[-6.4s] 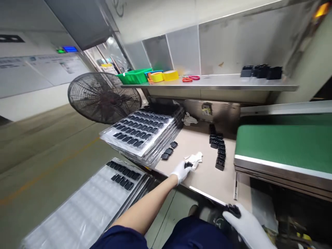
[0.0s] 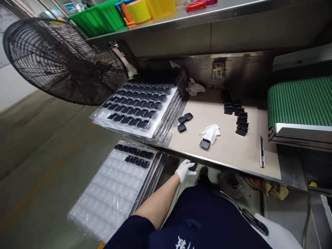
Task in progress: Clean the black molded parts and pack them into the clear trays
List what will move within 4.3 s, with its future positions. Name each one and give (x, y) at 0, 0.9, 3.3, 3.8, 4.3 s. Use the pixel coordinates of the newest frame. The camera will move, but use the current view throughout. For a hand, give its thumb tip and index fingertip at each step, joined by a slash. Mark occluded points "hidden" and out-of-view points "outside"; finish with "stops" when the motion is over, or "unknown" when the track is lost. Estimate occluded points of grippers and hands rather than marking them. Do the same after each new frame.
stack of black molded parts: (192, 167) (188, 171) (185, 165) (196, 172) (194, 157)
black air blow gun: (254, 221) (245, 207) hidden (271, 210) hidden
left hand: (196, 163)/(196, 164) (193, 169)/(193, 169) (190, 164)/(189, 163) (202, 174)/(200, 168) (198, 159)/(200, 157)
right hand: (251, 224)/(250, 217) (244, 214)/(244, 211) unknown

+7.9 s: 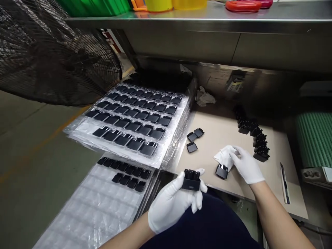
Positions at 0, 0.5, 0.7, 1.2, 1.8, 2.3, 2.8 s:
stack of black molded parts: (191, 180) (190, 177) (196, 183) (204, 192) (206, 199) (195, 202) (176, 201)
white wiping cloth: (225, 156) (228, 153) (223, 192) (219, 194) (218, 196) (224, 191) (206, 199)
left hand: (183, 169)/(205, 172) (181, 169)/(202, 167) (186, 172)/(211, 171) (194, 179)/(218, 178) (198, 187)/(219, 202) (182, 186)/(211, 185) (161, 183)/(189, 224)
right hand: (233, 153)/(233, 148) (231, 150)/(233, 157) (224, 172)/(229, 173) (216, 190)/(210, 193) (215, 195)/(200, 195) (222, 170)/(218, 166) (199, 194)/(182, 194)

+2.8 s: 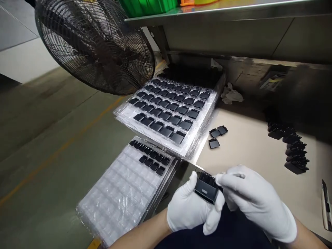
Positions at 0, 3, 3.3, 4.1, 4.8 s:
stack of black molded parts: (206, 187) (223, 192) (216, 187) (209, 190) (207, 194)
white wiping cloth: (230, 195) (248, 145) stops
black air blow gun: hidden hidden outside outside (269, 248)
left hand: (192, 168)/(222, 211) (228, 194)/(224, 194) (220, 184)/(220, 185) (213, 192)/(211, 188) (204, 200)/(212, 188)

